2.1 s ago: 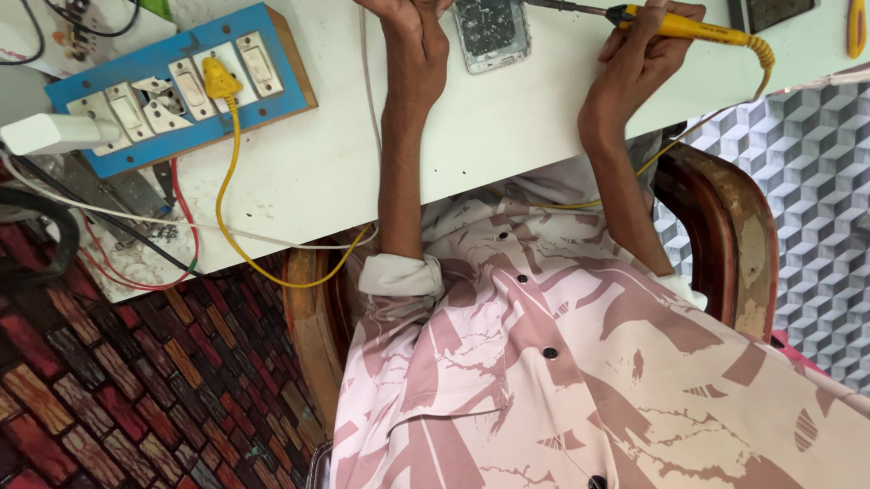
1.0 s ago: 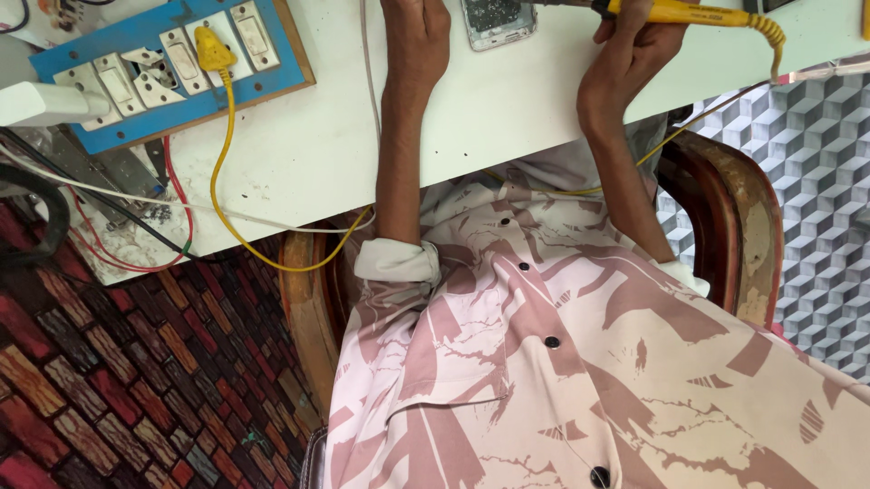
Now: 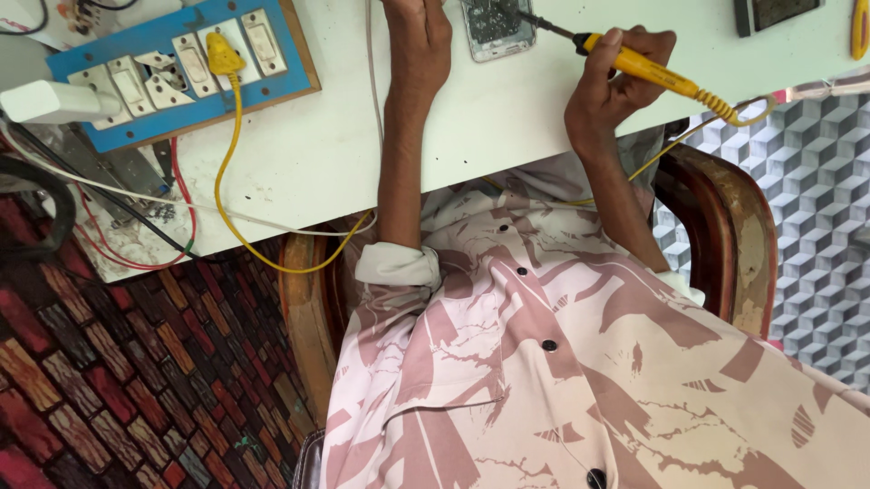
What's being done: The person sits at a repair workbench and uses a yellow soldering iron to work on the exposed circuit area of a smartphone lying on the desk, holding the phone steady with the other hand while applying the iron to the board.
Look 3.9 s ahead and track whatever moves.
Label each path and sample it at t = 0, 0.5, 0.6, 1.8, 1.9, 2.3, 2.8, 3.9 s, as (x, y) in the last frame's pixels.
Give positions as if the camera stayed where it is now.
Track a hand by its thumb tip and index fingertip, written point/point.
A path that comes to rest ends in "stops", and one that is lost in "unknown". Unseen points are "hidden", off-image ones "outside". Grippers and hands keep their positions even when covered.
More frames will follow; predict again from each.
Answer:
yellow soldering iron: (612, 54) (571, 91) (575, 87) (697, 16) (717, 13) outside outside (625, 9)
right hand: (613, 34)/(616, 47) (563, 70)/(575, 78) (569, 71)/(578, 78) (713, 3)/(692, 3) (731, 4)/outside outside outside outside

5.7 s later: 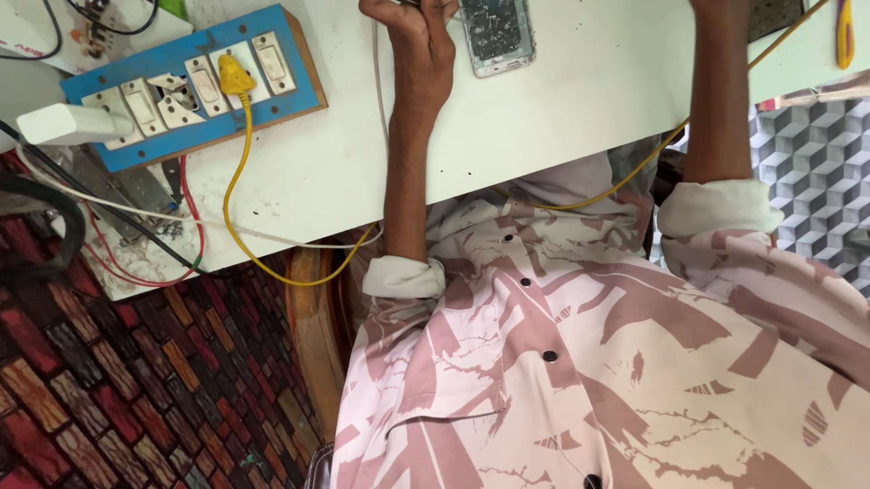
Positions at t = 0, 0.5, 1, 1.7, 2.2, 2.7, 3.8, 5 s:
yellow soldering iron: hidden hidden hidden (671, 28) (637, 40) (629, 33) (625, 23) (689, 15)
left hand: outside outside outside outside outside outside/(412, 0) outside outside

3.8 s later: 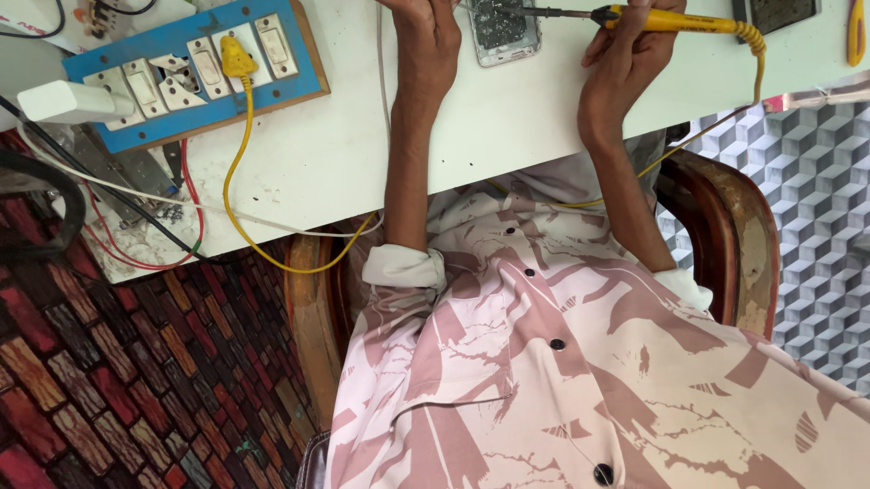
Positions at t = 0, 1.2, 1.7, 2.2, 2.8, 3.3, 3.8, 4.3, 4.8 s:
yellow soldering iron: (632, 18) (697, 10) outside (727, 37) (639, 58) (629, 56) (631, 45) (631, 70) (624, 60)
right hand: (644, 4)/(630, 7) (719, 14)/outside outside (753, 34)/(722, 38) (658, 35)/(640, 58) (640, 40)/(630, 53) (640, 32)/(642, 38) (631, 58)/(640, 60) (628, 48)/(622, 47)

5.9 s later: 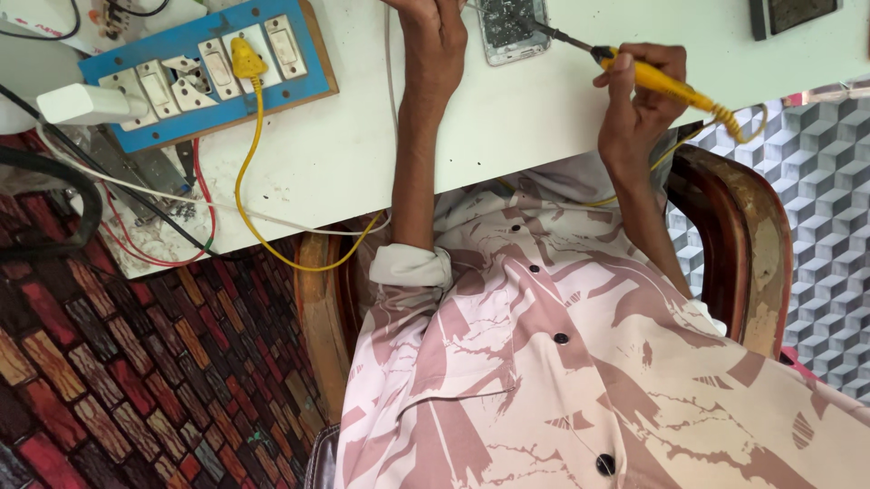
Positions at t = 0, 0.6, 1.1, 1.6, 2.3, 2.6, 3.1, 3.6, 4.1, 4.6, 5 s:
yellow soldering iron: (627, 67) (569, 117) (599, 102) (666, 33) (651, 45) (645, 46) (639, 44) (633, 48) (633, 47) (635, 42) (641, 38)
right hand: (624, 53)/(626, 52) (558, 101)/(564, 101) (593, 90)/(598, 91) (674, 20)/(665, 27) (663, 20)/(645, 38) (657, 22)/(642, 41) (649, 20)/(648, 26) (642, 27)/(640, 29) (642, 27)/(640, 31) (647, 20)/(641, 32) (654, 17)/(645, 31)

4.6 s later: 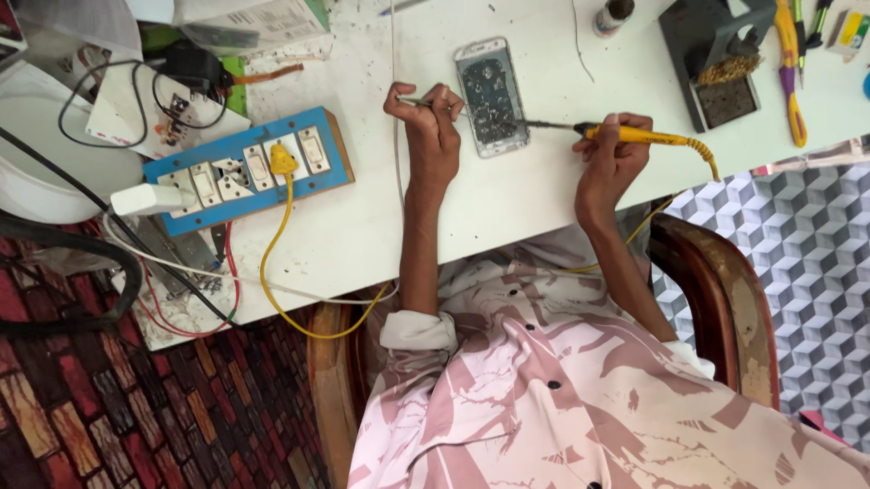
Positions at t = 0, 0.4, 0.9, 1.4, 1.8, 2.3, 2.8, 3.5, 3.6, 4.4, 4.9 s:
yellow soldering iron: (606, 132) (611, 128) (626, 99) (614, 101) (612, 98) (609, 103) stops
left hand: (442, 90)/(425, 92) (439, 88)/(425, 90) (443, 87)/(426, 86) (444, 88)/(426, 84) (444, 87)/(427, 80) (441, 91)/(422, 78) (437, 90)/(420, 81) (438, 92)/(422, 85) (437, 97)/(419, 88) (432, 92)/(414, 80) (438, 83)/(421, 72)
right hand: (614, 115)/(611, 124) (619, 113)/(614, 123) (638, 85)/(626, 98) (620, 87)/(614, 101) (619, 86)/(610, 99) (619, 87)/(609, 101) (614, 86)/(607, 102) (614, 83)/(607, 99) (613, 89)/(604, 104) (605, 89)/(596, 101) (612, 81)/(605, 96)

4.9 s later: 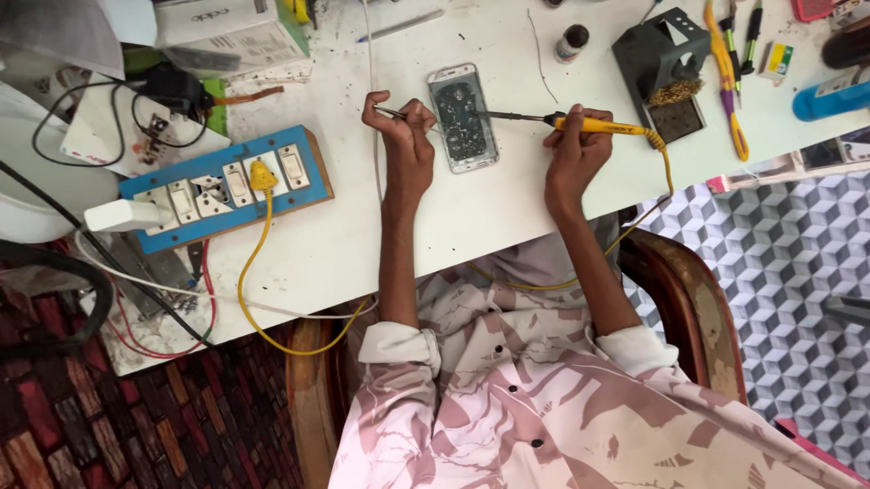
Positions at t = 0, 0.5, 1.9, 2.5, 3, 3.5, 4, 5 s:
metal tweezers: (402, 117) (423, 111) (420, 116) (431, 115) (432, 108) (449, 121) (427, 139) (367, 190)
left hand: (415, 106)/(398, 96) (433, 105)/(419, 92) (438, 109)/(414, 88) (447, 155)/(421, 94) (494, 144)/(421, 81) (460, 121)/(460, 90) (445, 165)/(461, 166) (400, 216)/(378, 191)

